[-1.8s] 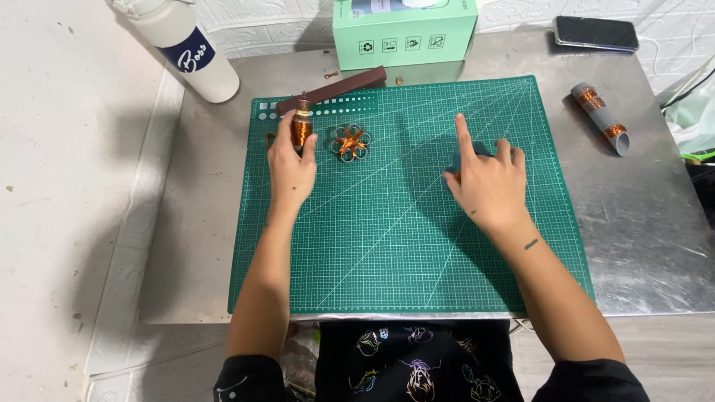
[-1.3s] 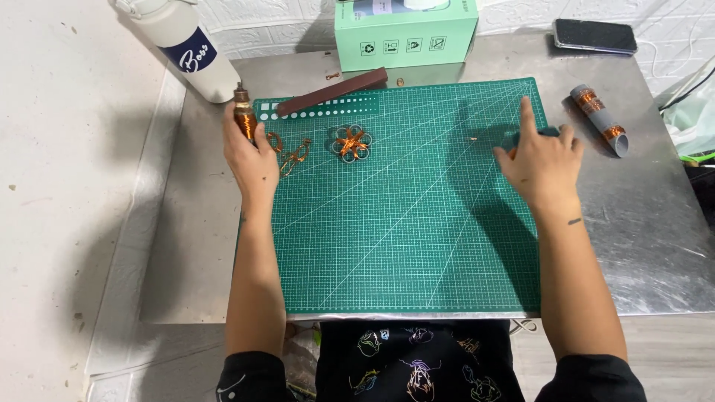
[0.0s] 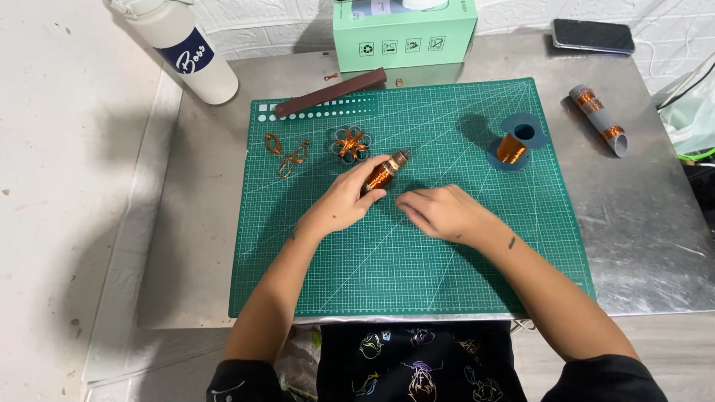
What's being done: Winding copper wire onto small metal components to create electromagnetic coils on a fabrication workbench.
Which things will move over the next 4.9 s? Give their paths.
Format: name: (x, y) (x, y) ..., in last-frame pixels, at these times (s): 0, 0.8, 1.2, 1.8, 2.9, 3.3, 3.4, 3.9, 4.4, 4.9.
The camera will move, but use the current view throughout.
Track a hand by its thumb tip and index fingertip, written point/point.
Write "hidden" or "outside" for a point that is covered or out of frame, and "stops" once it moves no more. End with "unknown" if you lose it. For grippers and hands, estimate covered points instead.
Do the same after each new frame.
metal core wound with copper wire: (382, 175) (417, 208) (402, 181) (419, 214) (414, 205) (386, 172) (391, 183) (413, 207) (399, 181) (384, 165)
blue spool of copper wire: (515, 144) (515, 144) (515, 144) (515, 144) (515, 144) (515, 144) (515, 144) (515, 144) (449, 171) (442, 166)
left hand: (383, 191)/(387, 157) (401, 214)/(407, 195) (393, 194)/(398, 171) (402, 213)/(419, 193) (400, 208)/(411, 188) (377, 189)/(380, 165) (375, 196)/(384, 172) (399, 212)/(414, 190) (397, 196)/(402, 168) (386, 177)/(383, 153)
right hand: (404, 208)/(405, 208) (423, 182)/(415, 190) (412, 201)/(406, 205) (428, 177)/(423, 182) (421, 189)/(415, 190) (400, 197)/(405, 197) (401, 196)/(405, 197) (420, 181)/(420, 184) (446, 162)/(444, 145) (439, 158)/(439, 143)

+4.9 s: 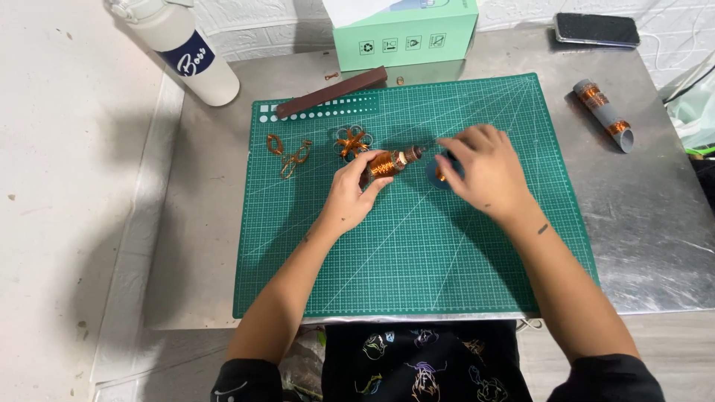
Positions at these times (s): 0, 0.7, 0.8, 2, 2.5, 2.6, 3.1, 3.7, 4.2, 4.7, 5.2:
metal core wound with copper wire: (385, 165) (380, 165) (380, 163) (380, 164) (378, 162) (378, 163) (376, 162) (358, 147) (280, 119) (248, 117) (387, 171)
blue spool of copper wire: (446, 170) (446, 170) (446, 170) (446, 170) (446, 170) (446, 170) (446, 170) (442, 165) (493, 162) (539, 129) (544, 131)
white sheet of paper: (360, 10) outside outside hidden hidden hidden hidden hidden hidden hidden hidden
left hand: (387, 178)/(384, 154) (382, 179)/(381, 158) (382, 178)/(380, 157) (382, 176)/(377, 154) (382, 175)/(378, 155) (382, 175)/(378, 156) (380, 173)/(376, 152) (363, 162)/(358, 143) (292, 126)/(278, 117) (263, 126)/(247, 109) (391, 185)/(390, 157)
right hand: (440, 158)/(440, 143) (338, 48)/(349, 44) (347, 39)/(350, 27) outside outside unknown

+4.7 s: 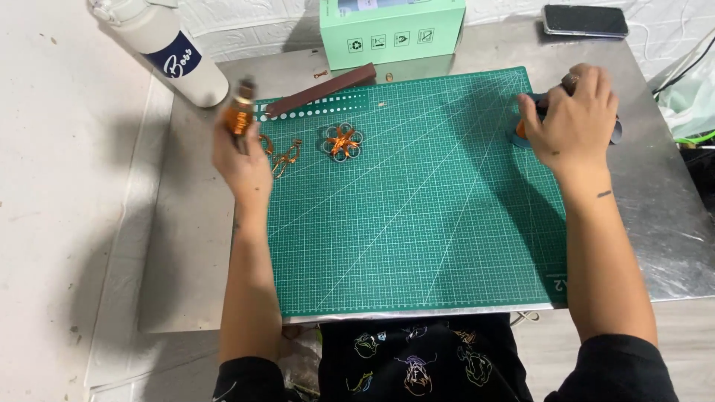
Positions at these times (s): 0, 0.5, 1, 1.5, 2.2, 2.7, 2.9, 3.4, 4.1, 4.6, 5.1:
metal core wound with copper wire: (238, 116) (380, 168) (388, 174) (424, 214) (402, 197) (390, 176) (383, 170) (417, 214) (392, 186) (399, 191) (381, 171)
left hand: (253, 125)/(237, 108) (384, 182)/(383, 154) (379, 192)/(379, 168) (407, 213)/(407, 208) (389, 204)/(393, 196) (386, 195)/(377, 181) (377, 189)/(371, 174) (401, 217)/(403, 208) (379, 195)/(383, 187) (393, 204)/(404, 177) (387, 184)/(386, 156)
right hand: (519, 98)/(553, 112) (398, 189)/(394, 165) (404, 195)/(401, 198) (425, 174)/(426, 181) (415, 193)/(414, 202) (409, 197)/(413, 200) (403, 202)/(402, 205) (420, 182)/(416, 186) (409, 192)/(406, 193) (414, 186)/(426, 192) (434, 161)/(430, 143)

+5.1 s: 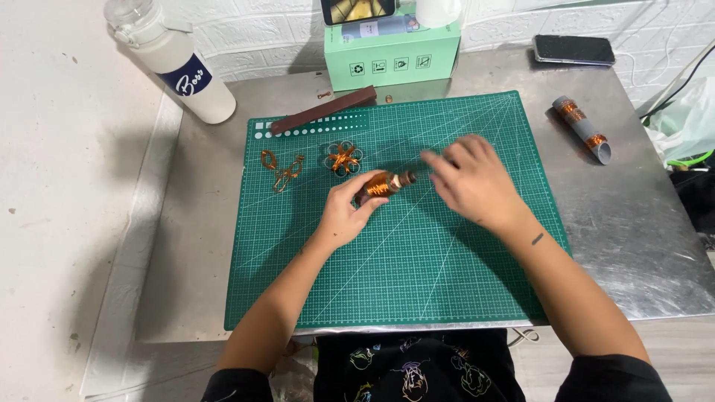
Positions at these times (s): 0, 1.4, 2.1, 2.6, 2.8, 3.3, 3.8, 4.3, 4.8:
metal core wound with copper wire: (380, 186) (266, 135) (379, 179) (407, 210) (416, 215) (376, 176) (415, 214) (387, 187) (379, 178)
left hand: (386, 198)/(385, 172) (280, 144)/(269, 132) (383, 192)/(380, 167) (394, 215)/(406, 199) (402, 220)/(415, 199) (374, 190)/(377, 162) (400, 216)/(414, 195) (390, 200)/(392, 170) (379, 191)/(377, 168)
right hand: (431, 177)/(427, 160) (489, 148)/(511, 116) (400, 208)/(391, 207) (421, 192)/(416, 195) (426, 185)/(426, 189) (402, 214)/(399, 218) (427, 190)/(421, 194) (416, 197)/(414, 202) (405, 213)/(405, 211)

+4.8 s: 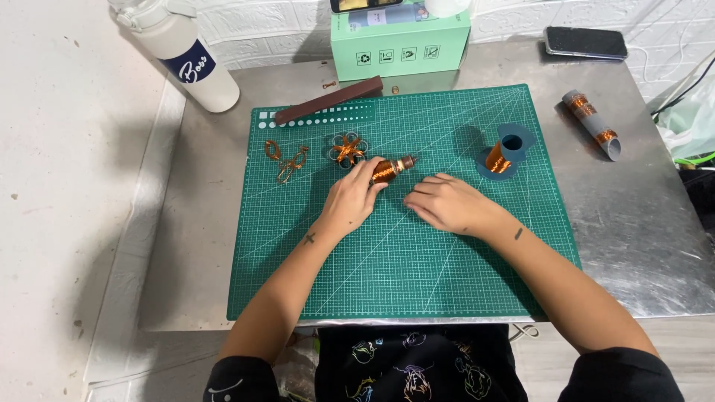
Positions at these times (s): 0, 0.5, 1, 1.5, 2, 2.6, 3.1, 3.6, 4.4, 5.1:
metal core wound with copper wire: (384, 171) (389, 184) (384, 178) (383, 179) (369, 168) (356, 154) (404, 122) (413, 124) (408, 121) (408, 121)
blue spool of copper wire: (505, 153) (505, 153) (505, 153) (505, 153) (505, 153) (505, 153) (505, 153) (505, 153) (535, 136) (526, 154)
left hand: (384, 184)/(382, 161) (385, 194)/(388, 172) (384, 191)/(388, 167) (379, 191)/(387, 169) (366, 180)/(371, 151) (352, 165)/(356, 141) (403, 129)/(403, 113) (395, 133)/(422, 99) (443, 166)/(443, 171) (457, 180)/(453, 113)
right hand: (410, 206)/(409, 205) (427, 202)/(429, 196) (434, 192)/(434, 193) (462, 155)/(463, 161) (490, 135)/(486, 135) (496, 144)/(493, 152) (506, 173)/(484, 158) (517, 177)/(522, 113) (492, 164)/(503, 135) (470, 181)/(477, 154)

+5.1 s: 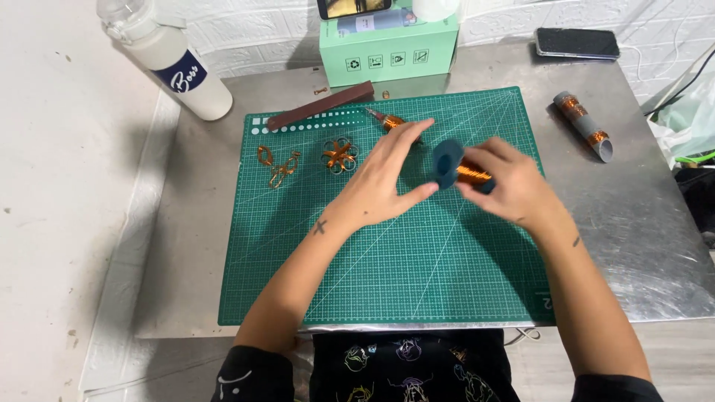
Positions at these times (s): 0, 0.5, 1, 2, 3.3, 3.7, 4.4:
blue spool of copper wire: (467, 171) (400, 194) (363, 176) (374, 207) (380, 196) (370, 195) (374, 186)
left hand: (438, 186)/(432, 120) (414, 211)/(406, 183) (377, 194)/(373, 167) (380, 200)/(389, 174) (367, 195)/(372, 156) (349, 176)/(379, 170) (363, 183)/(359, 175)
right hand: (455, 186)/(461, 159) (418, 206)/(406, 181) (384, 199)/(376, 203) (389, 204)/(389, 210) (395, 202)/(392, 204) (395, 198)/(391, 197) (388, 212)/(393, 217)

